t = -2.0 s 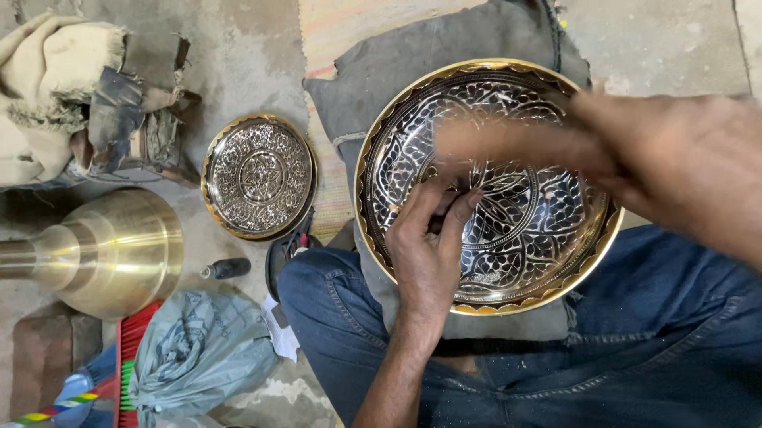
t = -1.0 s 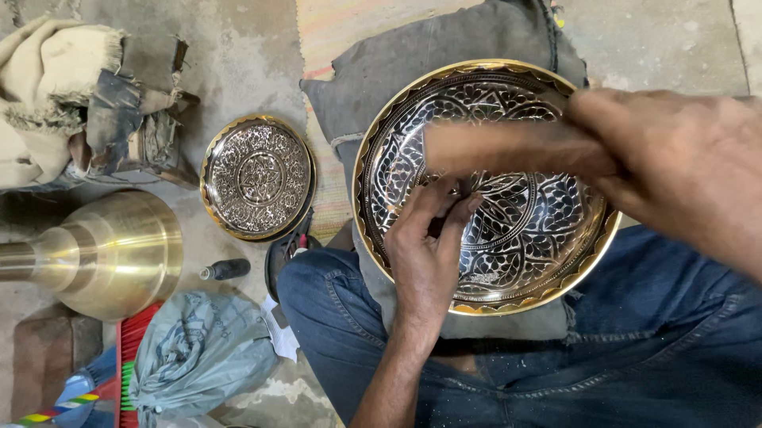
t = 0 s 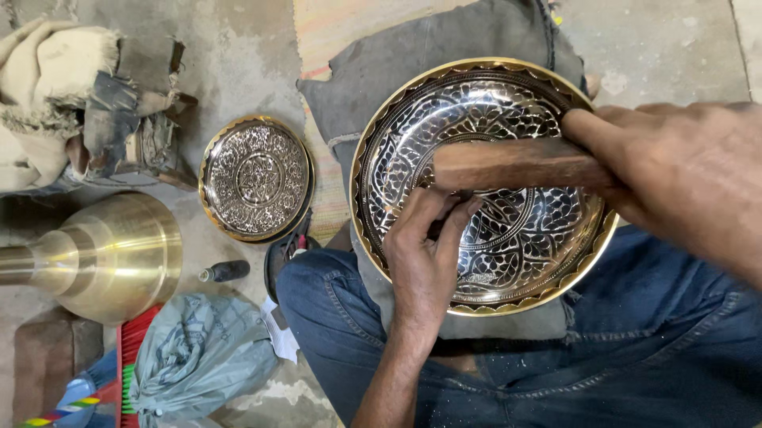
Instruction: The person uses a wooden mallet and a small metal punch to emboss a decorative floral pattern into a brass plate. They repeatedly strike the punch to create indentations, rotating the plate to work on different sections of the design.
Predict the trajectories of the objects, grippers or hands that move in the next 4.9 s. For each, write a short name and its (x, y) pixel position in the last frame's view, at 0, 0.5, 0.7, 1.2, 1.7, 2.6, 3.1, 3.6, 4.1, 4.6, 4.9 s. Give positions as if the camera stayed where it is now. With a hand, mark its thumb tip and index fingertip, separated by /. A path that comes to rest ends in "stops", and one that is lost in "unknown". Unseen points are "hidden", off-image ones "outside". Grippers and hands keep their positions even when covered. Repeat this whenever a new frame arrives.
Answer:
wooden mallet stick: (530, 164) (528, 160) (532, 143) (539, 145) (531, 153) (547, 151) (541, 177) (563, 142) (548, 186) (547, 182) (547, 191)
small metal punch: (460, 197) (464, 195) (462, 190) (459, 188) (459, 191) (458, 194) (462, 208) (466, 199) (464, 208) (463, 210) (466, 214)
left hand: (471, 204)/(466, 189) (470, 207)/(464, 195) (471, 202)/(461, 182) (470, 202)/(455, 172) (471, 202)/(464, 184) (469, 210)/(460, 182) (473, 218)/(466, 200) (472, 217)/(467, 184) (472, 219)/(468, 191) (472, 221)/(469, 194) (470, 221)/(465, 189)
right hand: (587, 183)/(593, 144) (578, 181)/(593, 143) (592, 157)/(593, 105) (592, 160)/(596, 115) (576, 170)/(591, 130) (610, 189)/(613, 145) (602, 210)/(604, 171) (608, 190)/(621, 153) (607, 203)/(610, 159) (616, 215)/(607, 169) (600, 213)/(602, 173)

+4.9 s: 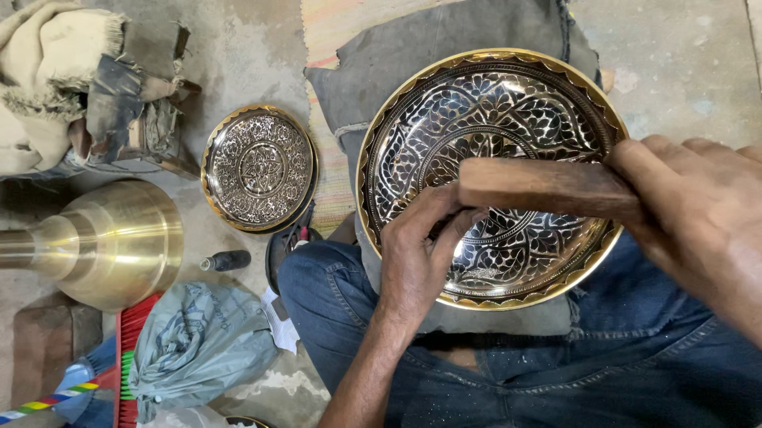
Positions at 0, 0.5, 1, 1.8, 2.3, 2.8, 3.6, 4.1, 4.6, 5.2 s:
wooden mallet stick: (554, 188) (560, 178) (736, 130) (708, 134) (690, 137) (660, 111) (646, 108) (601, 191) (641, 175) (649, 156)
small metal punch: (472, 209) (475, 200) (316, 198) hidden hidden hidden (492, 192) (503, 187) stops
large floral-patterned brass plate: (493, 180) (493, 180) (493, 180) (530, 226) (493, 192) (487, 181) (483, 173) stops
left hand: (476, 216)/(472, 184) (475, 219)/(477, 198) (329, 199)/(307, 181) (386, 186)/(387, 177) (372, 169)/(358, 154) (453, 212)/(437, 179) (503, 212)/(498, 176) (505, 211)/(508, 179) stops
right hand: (607, 211)/(611, 171) (614, 215)/(622, 174) (688, 179)/(689, 174) (664, 205)/(684, 198) (630, 177)/(647, 157) (612, 152)/(633, 122) (611, 164)/(664, 129) (643, 236)/(646, 174) (646, 207)/(677, 179) (650, 212)/(669, 175)

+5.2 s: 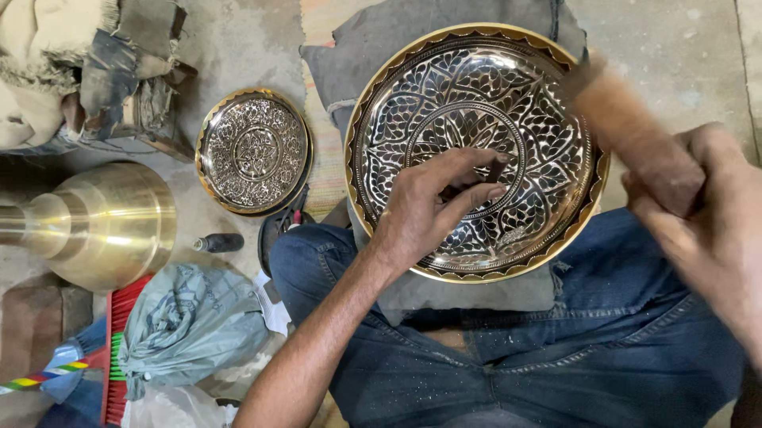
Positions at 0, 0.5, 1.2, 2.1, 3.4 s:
wooden mallet stick: (635, 137) (654, 128) (596, 189) (582, 182) (591, 170)
right hand: (635, 192)/(653, 155) (649, 184)/(678, 156) (644, 224)/(643, 181) (638, 213)/(643, 181) (631, 210)/(632, 166)

